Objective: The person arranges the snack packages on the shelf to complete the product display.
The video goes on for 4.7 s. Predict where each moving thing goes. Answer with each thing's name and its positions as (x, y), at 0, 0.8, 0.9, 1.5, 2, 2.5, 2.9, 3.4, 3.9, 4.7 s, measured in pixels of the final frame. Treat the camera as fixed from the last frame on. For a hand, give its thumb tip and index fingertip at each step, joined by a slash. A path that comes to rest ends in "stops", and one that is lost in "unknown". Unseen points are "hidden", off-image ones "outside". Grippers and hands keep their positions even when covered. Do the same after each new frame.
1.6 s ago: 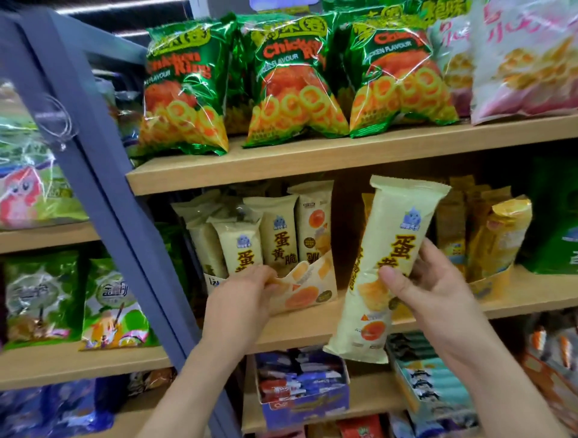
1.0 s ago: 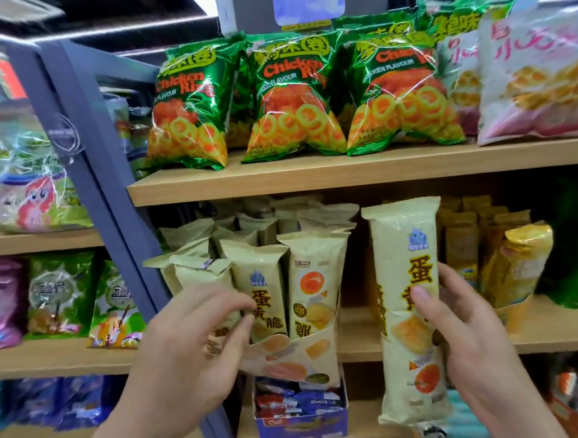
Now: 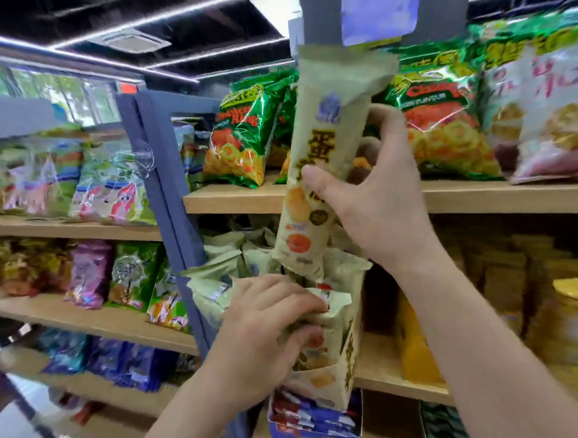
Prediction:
pale yellow egg-yolk cracker packet: (321, 163) (283, 253) (286, 250) hidden hidden (286, 244) (313, 229) (314, 221) (314, 221) hidden
cream display box of egg-yolk crackers: (303, 339) (279, 347) (281, 348) (277, 332) (278, 329) (280, 328) (302, 304) (307, 288) (309, 294) (309, 294)
blue display box of wafer bars: (314, 415) (314, 415) (314, 415) (314, 415) (314, 415) (314, 415) (314, 415) (314, 415) (314, 415) (305, 433)
left hand: (322, 323)/(324, 303) (311, 323)/(321, 310) (311, 322)/(320, 309) (292, 319)/(285, 220) (293, 303)/(299, 249) (270, 330)/(261, 257) (291, 317)/(298, 263) (274, 309)/(264, 281) (275, 417)/(280, 407) outside
right hand: (299, 170)/(340, 122) (259, 233)/(265, 164) (266, 221)/(272, 173) (277, 255)/(271, 243) (305, 257)/(303, 239) (285, 317)/(349, 260) (343, 292)/(364, 276) (342, 302)/(356, 288) (336, 409)/(337, 390) (334, 418)/(326, 400)

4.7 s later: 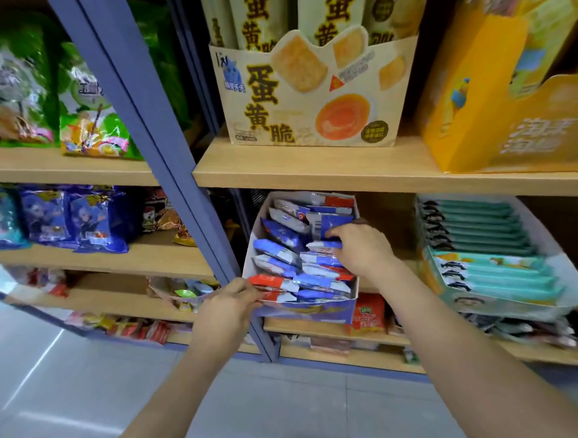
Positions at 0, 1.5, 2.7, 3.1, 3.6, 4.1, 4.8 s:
blue display box of wafer bars: (303, 262) (311, 256) (310, 265) (310, 249) (304, 243) stops
teal display box of snack bars: (492, 257) (492, 257) (492, 257) (492, 257) (490, 266) (470, 259) (452, 244)
left hand: (241, 313)/(255, 307) (299, 290)/(292, 250) (290, 308)/(286, 279) (300, 262)/(290, 243) (394, 296)/(399, 271) (461, 285)/(447, 287) (443, 272)/(448, 246)
right hand: (334, 245)/(324, 232) (337, 262)/(327, 252) (336, 283)/(333, 285) (344, 279)/(351, 242) (536, 304)/(551, 277) (559, 290)/(545, 288) outside

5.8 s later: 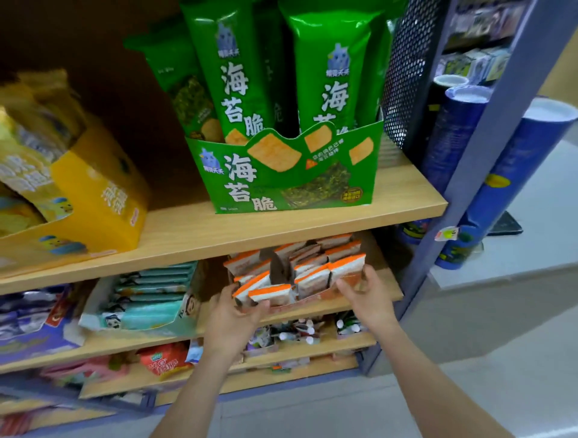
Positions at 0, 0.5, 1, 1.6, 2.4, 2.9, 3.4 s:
green display box of seaweed crackers: (287, 144) (287, 144) (284, 146) (285, 163) (283, 150) (266, 143) (266, 143)
left hand: (267, 300)/(238, 284) (234, 300)/(233, 266) (279, 159)/(257, 97) (267, 117)/(231, 116) (183, 106)/(135, 62) (162, 143)/(117, 77) (62, 228)/(62, 217)
right hand: (335, 278)/(350, 273) (363, 260)/(377, 228) (295, 97)/(366, 78) (312, 76)/(356, 108) (238, 125)/(292, 58) (260, 136)/(296, 83) (257, 188)/(266, 164)

